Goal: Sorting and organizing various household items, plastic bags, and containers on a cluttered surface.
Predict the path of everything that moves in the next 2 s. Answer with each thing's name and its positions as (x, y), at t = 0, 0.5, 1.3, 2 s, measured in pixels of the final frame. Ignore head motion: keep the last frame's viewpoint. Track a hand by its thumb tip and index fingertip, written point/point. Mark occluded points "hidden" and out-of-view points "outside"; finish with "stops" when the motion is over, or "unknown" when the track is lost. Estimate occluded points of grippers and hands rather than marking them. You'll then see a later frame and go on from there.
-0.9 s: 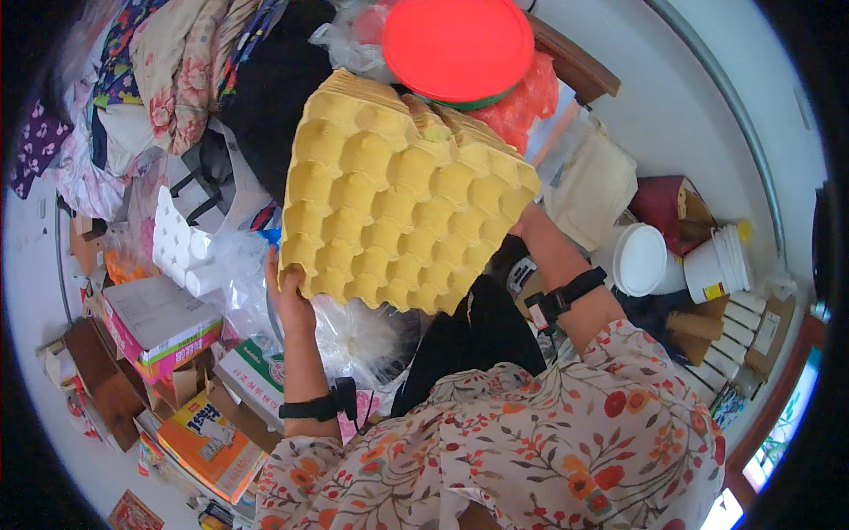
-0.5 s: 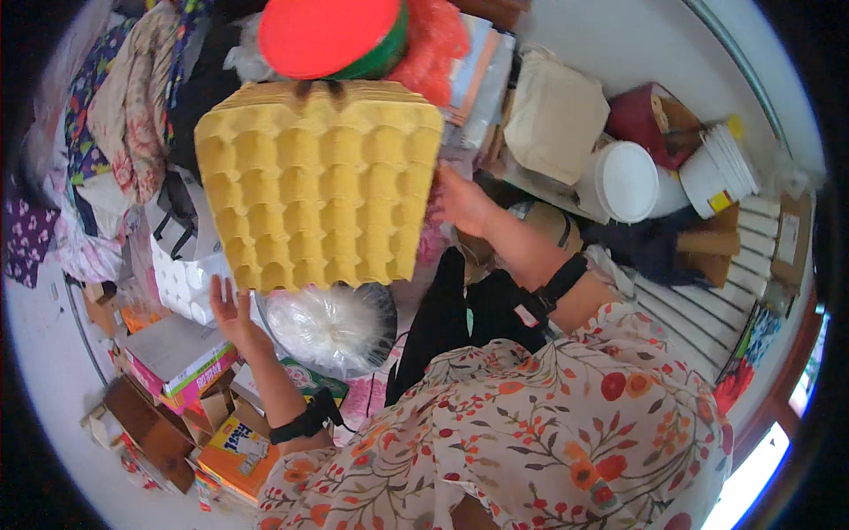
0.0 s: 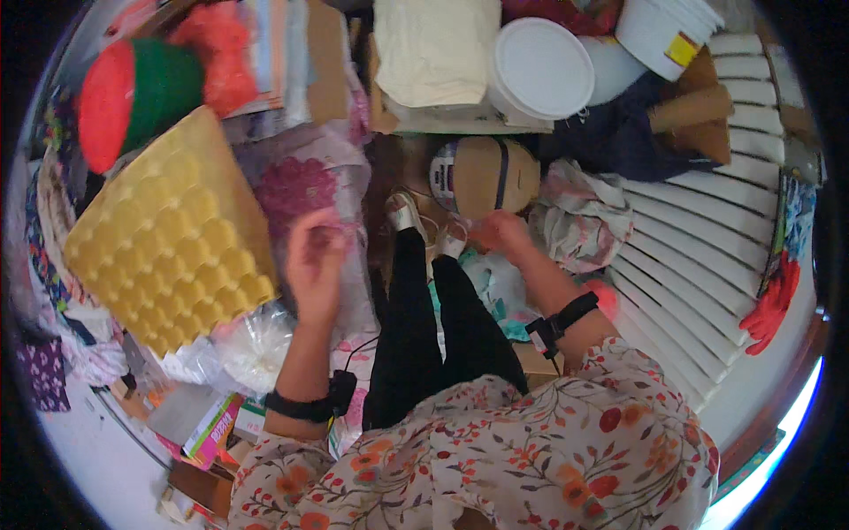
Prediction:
gold rice cooker with black handle: (486, 176) (482, 171) (481, 236) (521, 298)
left hand: (340, 238)/(330, 213) (460, 196)/(458, 194) (425, 203)/(410, 179) (487, 290)/(487, 276)
right hand: (485, 216)/(482, 215) (478, 186)/(482, 180) (480, 259)/(479, 253) (507, 321)/(508, 318)

